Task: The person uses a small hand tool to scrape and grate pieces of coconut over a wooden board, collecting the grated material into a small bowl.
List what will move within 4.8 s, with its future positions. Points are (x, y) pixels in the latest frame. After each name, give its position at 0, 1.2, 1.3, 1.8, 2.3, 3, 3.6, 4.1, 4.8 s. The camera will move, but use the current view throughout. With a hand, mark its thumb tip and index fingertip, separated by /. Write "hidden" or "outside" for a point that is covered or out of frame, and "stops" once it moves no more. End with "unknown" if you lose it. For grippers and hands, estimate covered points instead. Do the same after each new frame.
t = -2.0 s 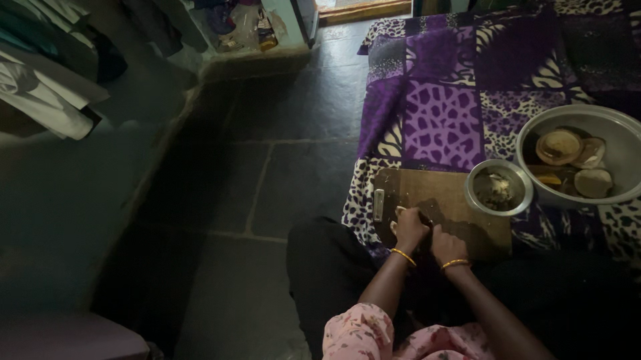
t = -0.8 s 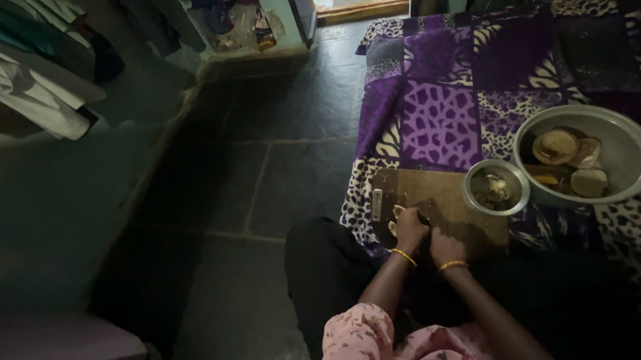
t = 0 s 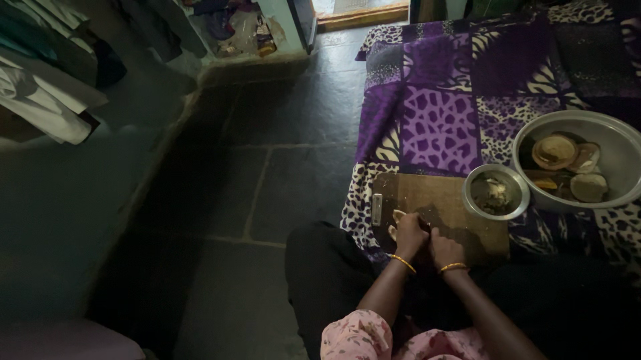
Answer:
small knife with red handle: (427, 226) (455, 212) (459, 213) (465, 209) (464, 216) (518, 202) (444, 225) (434, 230) (428, 230)
brown-skinned coconut piece: (423, 224) (429, 223) (434, 225) (436, 225) (430, 229) (424, 227) stops
right hand: (432, 236)/(435, 234) (436, 224)/(448, 225) (436, 223)/(447, 221) (443, 226)/(453, 217) (442, 227)/(449, 217) (487, 205)/(518, 195) (440, 236)/(445, 231) (436, 238)/(442, 238) (433, 240)/(435, 234)

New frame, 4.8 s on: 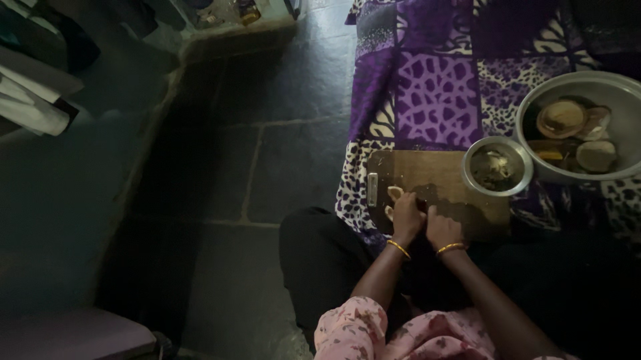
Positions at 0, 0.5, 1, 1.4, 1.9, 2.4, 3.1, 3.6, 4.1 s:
small knife with red handle: (426, 207) (427, 206) (426, 204) (425, 205) (427, 206) (424, 203) (438, 218) (431, 204) (503, 184)
right hand: (431, 217)/(433, 211) (432, 214)/(436, 213) (433, 215)/(435, 211) (431, 213)/(433, 208) (432, 220)/(434, 217) (431, 214)/(431, 205) (439, 221)/(444, 221) (431, 217)/(432, 198) (479, 187)/(486, 189)

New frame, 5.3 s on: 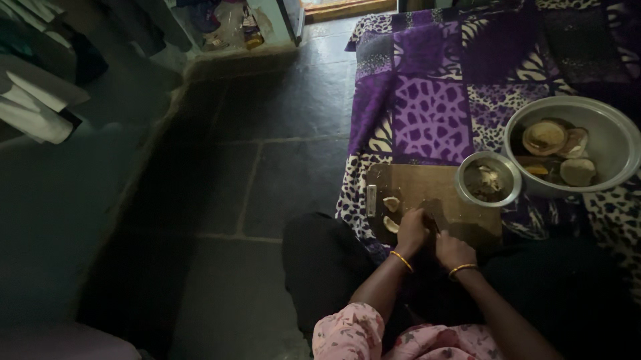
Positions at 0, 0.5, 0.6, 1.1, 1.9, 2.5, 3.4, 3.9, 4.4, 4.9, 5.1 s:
small knife with red handle: (436, 226) (433, 227) (432, 226) (431, 229) (430, 227) (435, 223) (457, 222) (457, 214) (458, 205) (496, 187) (491, 189)
brown-skinned coconut piece: (428, 221) (427, 222) (427, 221) (427, 223) (424, 221) (426, 222) (415, 203) (415, 201) (426, 215) stops
left hand: (428, 221)/(428, 219) (430, 222)/(426, 217) (437, 226)/(427, 221) (428, 226)/(425, 222) (427, 224)/(424, 220) (429, 225)/(426, 223) (419, 205)/(418, 197) (420, 202)/(417, 199) (428, 217)/(429, 212) (433, 219)/(431, 215) (434, 221)/(434, 217)
right hand: (436, 232)/(443, 237) (438, 236)/(439, 236) (438, 234)/(439, 234) (438, 241)/(440, 241) (438, 239)/(439, 239) (438, 227)/(444, 231) (449, 222)/(453, 215) (463, 224)/(468, 212) (443, 218)/(439, 211) (477, 196)/(483, 191) (474, 198)/(485, 185)

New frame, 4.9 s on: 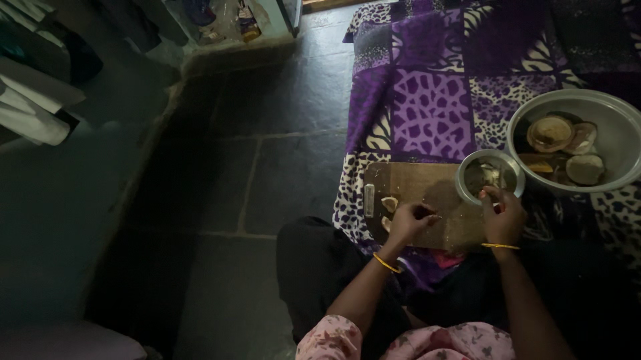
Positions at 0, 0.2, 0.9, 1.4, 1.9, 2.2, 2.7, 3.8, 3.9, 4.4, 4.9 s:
small knife with red handle: (502, 185) (496, 187) (432, 221) (429, 224) (428, 222) (445, 216) (431, 220) stops
left hand: (435, 217)/(433, 213) (436, 220)/(436, 215) (427, 220)/(429, 215) (426, 222)/(425, 219) (426, 223)/(424, 218) (424, 222)/(423, 216) (423, 220)/(423, 215) (423, 216)/(421, 211) stops
right hand: (481, 194)/(487, 189) (478, 196)/(490, 182) (434, 225)/(440, 232) (430, 229)/(437, 234) (433, 229)/(436, 232) (441, 226)/(447, 225) (435, 229)/(440, 232) (429, 225)/(434, 228) (430, 229)/(436, 233) (434, 230)/(436, 230) (430, 225)/(435, 230)

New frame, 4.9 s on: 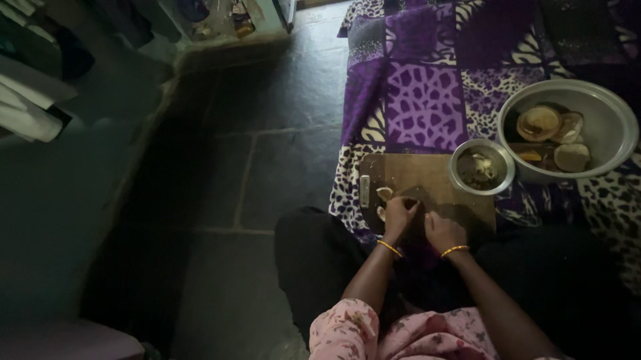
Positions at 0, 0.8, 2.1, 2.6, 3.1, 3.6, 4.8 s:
small knife with red handle: (424, 209) (461, 192) (491, 180) (424, 213) stops
left hand: (419, 202)/(415, 201) (422, 209)/(429, 202) (426, 212)/(429, 207) (415, 211)/(416, 205) (421, 214)/(420, 210) stops
right hand: (426, 215)/(431, 220) (435, 204)/(448, 198) (467, 183)/(483, 181) (427, 216)/(432, 220) (425, 218)/(431, 221) (425, 221)/(430, 225) (425, 221)/(426, 219)

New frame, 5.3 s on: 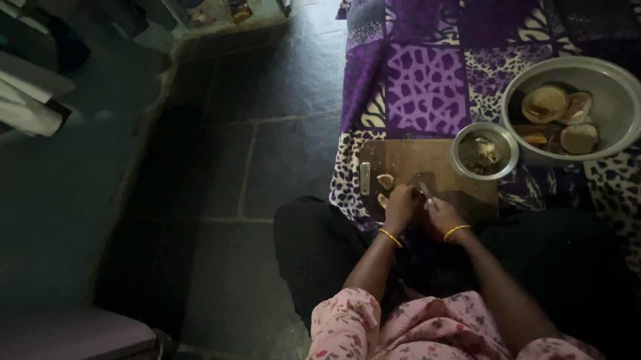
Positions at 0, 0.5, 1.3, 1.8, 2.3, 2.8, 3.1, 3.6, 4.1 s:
small knife with red handle: (426, 193) (454, 178) (466, 169) (484, 166) (468, 167) (424, 197) stops
left hand: (423, 196)/(419, 195) (428, 202)/(427, 195) (433, 189)/(431, 186) (433, 196)/(430, 195) (424, 193)/(421, 190) (418, 193)/(414, 188) stops
right hand: (423, 193)/(421, 198) (426, 192)/(443, 186) (440, 183)/(453, 180) (458, 175)/(468, 169) (449, 179)/(456, 178) (425, 202)/(432, 206) (423, 203)/(431, 206) (431, 207)/(431, 207) (428, 204)/(433, 203)

